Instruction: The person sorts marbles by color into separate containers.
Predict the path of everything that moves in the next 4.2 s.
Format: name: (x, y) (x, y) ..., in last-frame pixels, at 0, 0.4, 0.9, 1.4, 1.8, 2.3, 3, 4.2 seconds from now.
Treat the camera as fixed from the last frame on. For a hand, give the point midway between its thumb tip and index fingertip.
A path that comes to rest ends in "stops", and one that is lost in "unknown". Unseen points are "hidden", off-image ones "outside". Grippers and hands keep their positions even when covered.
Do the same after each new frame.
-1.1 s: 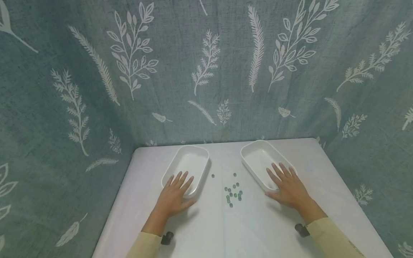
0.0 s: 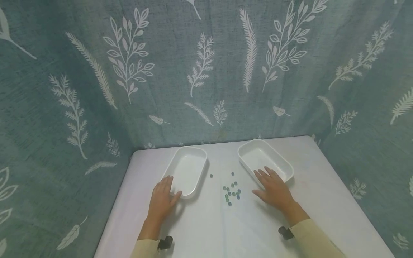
blue glass marble: (238, 197) (238, 197) (238, 197) (238, 197) (237, 198) (235, 196) (234, 195) (214, 170)
left hand: (172, 184) (165, 185) (159, 186) stops
right hand: (248, 180) (240, 183) (236, 189) (231, 195) (229, 198) (229, 196) (228, 195) (211, 172)

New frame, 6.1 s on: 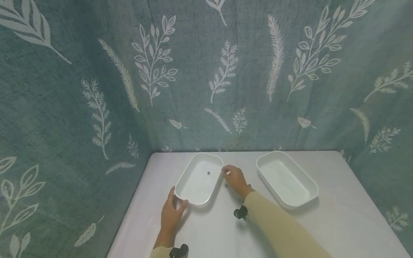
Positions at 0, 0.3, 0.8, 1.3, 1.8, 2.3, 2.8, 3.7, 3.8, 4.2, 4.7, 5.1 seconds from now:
blue glass marble: hidden hidden hidden hidden (257, 204) (257, 204) (258, 204) (258, 202) (258, 201) (253, 195) (244, 187) (234, 180)
right hand: (217, 171) (226, 173) (239, 180) (248, 192) (253, 197) (253, 199) (252, 200) (251, 198) (251, 197) (247, 192) (237, 184) (228, 178)

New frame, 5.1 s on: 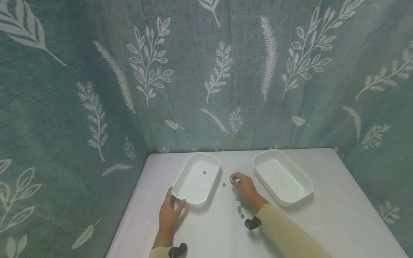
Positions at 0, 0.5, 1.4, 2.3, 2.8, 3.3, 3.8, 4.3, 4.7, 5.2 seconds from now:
blue glass marble: (231, 178) (227, 175) (219, 169) (204, 172) stops
blue-green glass marble: (224, 185) (224, 185) (224, 185) (224, 185) (224, 185) (224, 185) (224, 183) (226, 181) (225, 176) (222, 171)
right hand: (225, 177) (220, 174) (213, 169) (214, 170) (223, 174) (218, 180) (218, 183) (219, 182) (219, 176) (216, 171)

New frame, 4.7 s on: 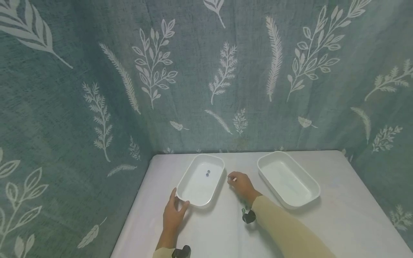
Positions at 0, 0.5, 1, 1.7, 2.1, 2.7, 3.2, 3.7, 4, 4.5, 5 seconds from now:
blue-green glass marble: (229, 178) (226, 173) (223, 171) (216, 170) (208, 178) stops
right hand: (223, 178) (220, 173) (217, 172) (214, 171) (215, 171) (224, 176) (237, 185) (244, 199) (244, 206) (241, 213) (241, 216)

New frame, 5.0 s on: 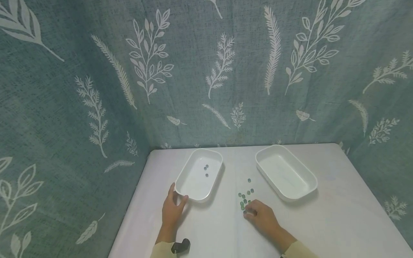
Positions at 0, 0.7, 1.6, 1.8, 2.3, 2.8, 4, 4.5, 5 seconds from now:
blue glass marble: (245, 211) (245, 207) (234, 187) (231, 184) (225, 179) (224, 173) (203, 169) stops
right hand: (239, 210) (238, 206) (227, 186) (225, 183) (219, 178) (216, 172) (213, 166) (220, 169) (236, 172)

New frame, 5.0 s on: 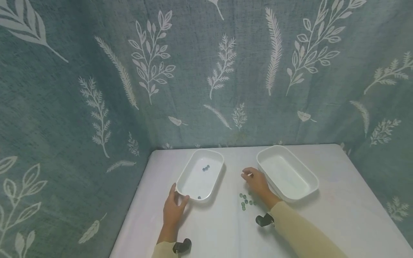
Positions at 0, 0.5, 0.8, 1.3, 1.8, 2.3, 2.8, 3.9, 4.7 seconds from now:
blue glass marble: (246, 201) (246, 201) (246, 201) (246, 201) (246, 201) (246, 200) (244, 196) (229, 177) (224, 170)
right hand: (237, 173) (243, 187) (243, 194) (241, 198) (239, 199) (239, 198) (237, 194) (223, 176) (216, 169)

